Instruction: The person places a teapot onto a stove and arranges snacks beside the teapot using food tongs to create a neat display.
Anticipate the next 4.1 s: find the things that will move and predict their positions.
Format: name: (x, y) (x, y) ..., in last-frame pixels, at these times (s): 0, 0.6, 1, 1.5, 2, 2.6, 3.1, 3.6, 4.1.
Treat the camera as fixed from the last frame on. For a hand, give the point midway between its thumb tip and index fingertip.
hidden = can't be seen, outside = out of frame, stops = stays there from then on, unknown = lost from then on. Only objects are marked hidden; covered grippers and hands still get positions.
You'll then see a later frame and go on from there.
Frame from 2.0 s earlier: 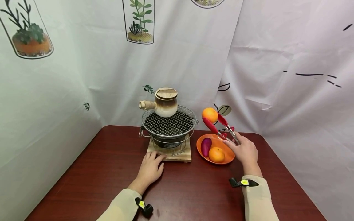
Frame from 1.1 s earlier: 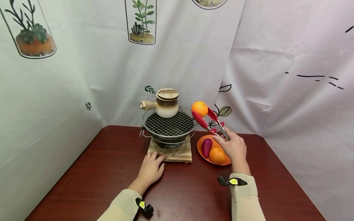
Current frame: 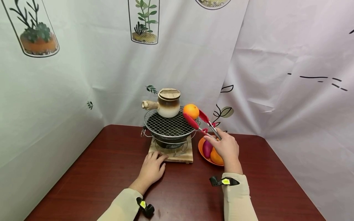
red-tipped food tongs: (206, 127) (204, 128) (202, 128) (204, 127) (205, 128) (216, 129) (228, 139) (235, 152) (238, 161)
right hand: (208, 133) (206, 133) (205, 133) (206, 133) (207, 133) (219, 136) (233, 146) (241, 158) (246, 169)

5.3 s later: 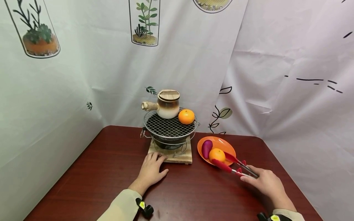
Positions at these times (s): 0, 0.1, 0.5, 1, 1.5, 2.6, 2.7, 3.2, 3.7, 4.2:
red-tipped food tongs: (237, 166) (238, 165) (239, 162) (237, 154) (237, 146) (223, 133) (221, 133) (211, 132) (206, 131) (203, 130)
orange: (217, 156) (217, 155) (218, 151) (216, 143) (214, 136) (199, 125) (197, 125) (189, 126) (183, 126) (181, 127)
right hand: (244, 174) (245, 172) (246, 169) (244, 160) (243, 152) (231, 138) (228, 138) (219, 137) (213, 135) (209, 135)

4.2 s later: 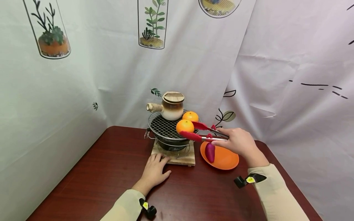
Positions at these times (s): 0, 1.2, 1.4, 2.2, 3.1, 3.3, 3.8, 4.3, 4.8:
red-tipped food tongs: (207, 132) (212, 129) (217, 129) (233, 142) (226, 156) (225, 158) (223, 158) (224, 158) (226, 151)
purple sweet potato: (210, 152) (210, 152) (210, 152) (210, 152) (210, 152) (211, 151) (210, 150) (210, 148) (212, 140)
right hand: (213, 137) (219, 135) (225, 134) (238, 148) (232, 162) (231, 164) (228, 166) (228, 165) (230, 158)

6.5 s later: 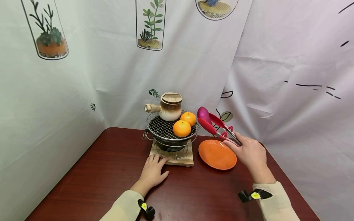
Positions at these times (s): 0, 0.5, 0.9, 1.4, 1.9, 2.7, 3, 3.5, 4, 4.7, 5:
red-tipped food tongs: (222, 131) (216, 126) (209, 124) (194, 124) (185, 127) (177, 127) (174, 128) stops
purple sweet potato: (205, 117) (197, 113) (188, 113) (173, 116) (165, 120) (159, 123) stops
right hand: (228, 138) (222, 134) (213, 132) (200, 132) (190, 133) (183, 133) (180, 132) stops

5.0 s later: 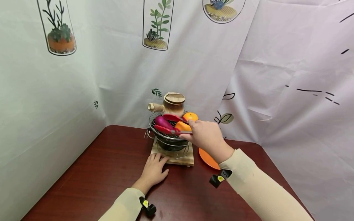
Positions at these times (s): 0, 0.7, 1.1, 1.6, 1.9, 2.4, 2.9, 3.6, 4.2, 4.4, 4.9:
red-tipped food tongs: (178, 126) (211, 115) (236, 119) (248, 127) (252, 132) (256, 138) (257, 148) (260, 157) (259, 161) (259, 161) (258, 164)
right hand: (183, 130) (217, 124) (242, 130) (253, 137) (256, 141) (260, 149) (260, 157) (261, 168) (259, 171) (259, 173) (260, 174)

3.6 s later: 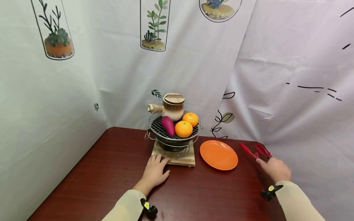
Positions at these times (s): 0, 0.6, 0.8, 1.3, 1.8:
red-tipped food tongs: (262, 156) (260, 160) (260, 160) (260, 163) (260, 163)

